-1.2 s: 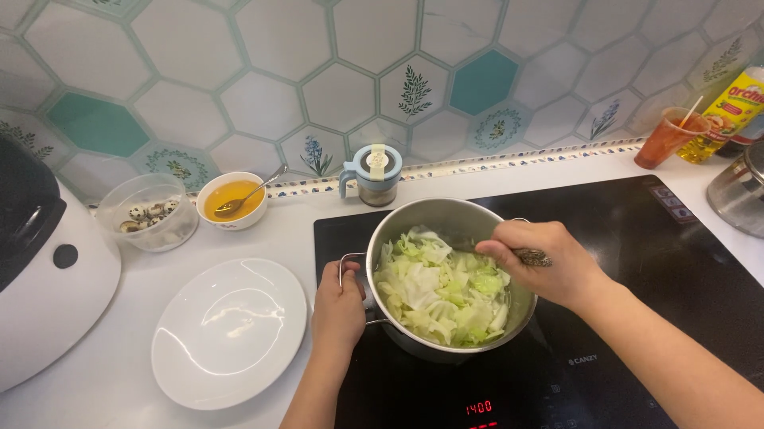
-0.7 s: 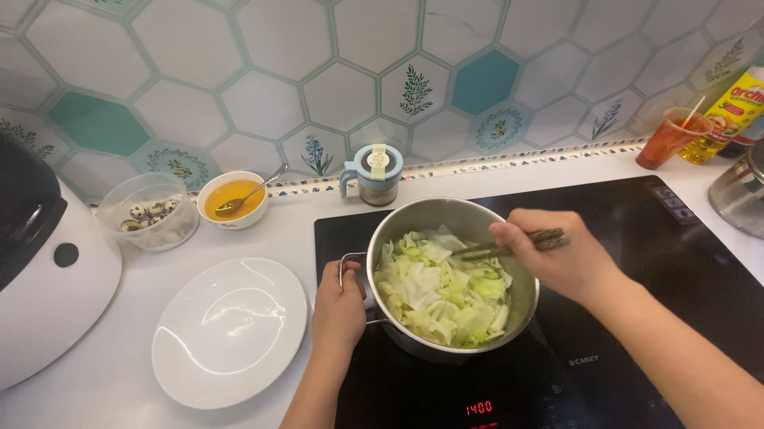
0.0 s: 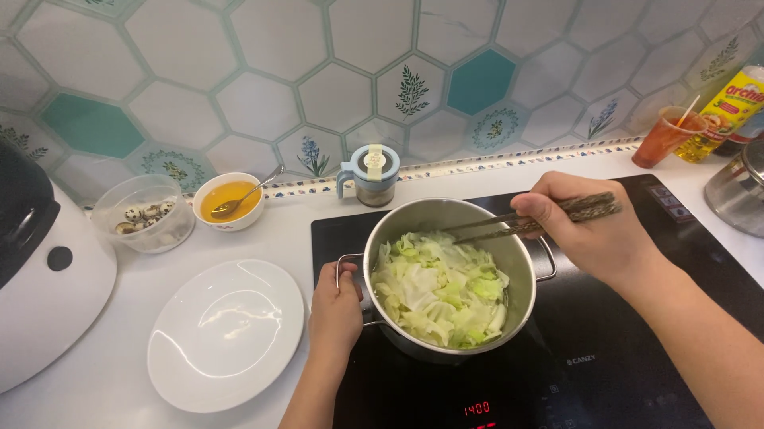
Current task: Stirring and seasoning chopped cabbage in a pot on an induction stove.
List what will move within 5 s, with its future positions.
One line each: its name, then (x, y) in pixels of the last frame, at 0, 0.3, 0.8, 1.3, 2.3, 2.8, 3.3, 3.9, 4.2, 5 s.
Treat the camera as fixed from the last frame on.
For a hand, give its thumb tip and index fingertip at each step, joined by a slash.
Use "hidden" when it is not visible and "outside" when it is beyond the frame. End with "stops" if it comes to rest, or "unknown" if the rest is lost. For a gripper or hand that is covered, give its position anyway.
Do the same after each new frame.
pair of dark wooden chopsticks: (531, 219) (504, 242) (481, 262) (484, 243) (481, 240) (491, 220) (494, 225) (512, 216) (500, 239) (504, 244)
right hand: (520, 205)/(517, 215) (498, 237)/(499, 243) (478, 256)/(484, 256) (476, 231)/(484, 241) (471, 222)/(476, 235) (483, 207)/(489, 216) (480, 221)/(487, 229) (496, 204)/(510, 218) (479, 227)/(496, 232) (477, 207)/(492, 232)

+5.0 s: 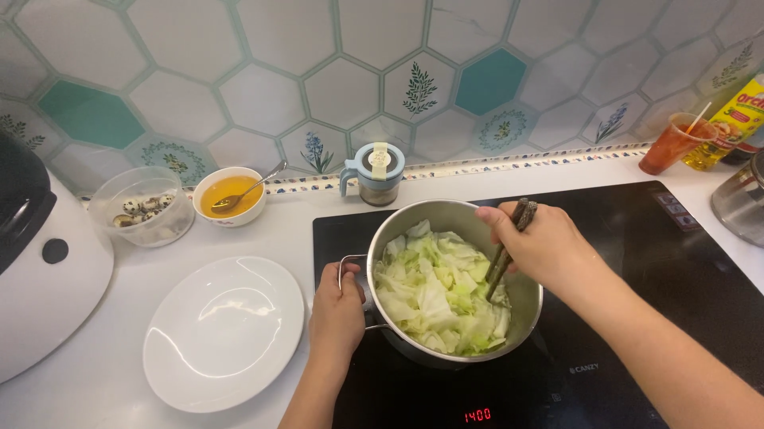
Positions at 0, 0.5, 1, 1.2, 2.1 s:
pair of dark wooden chopsticks: (509, 250) (524, 263) (548, 238) (508, 268) (528, 271)
right hand: (483, 212)/(497, 237) (522, 246)/(531, 245) (524, 229)/(545, 228) (498, 253)/(508, 255) (506, 246)/(529, 269)

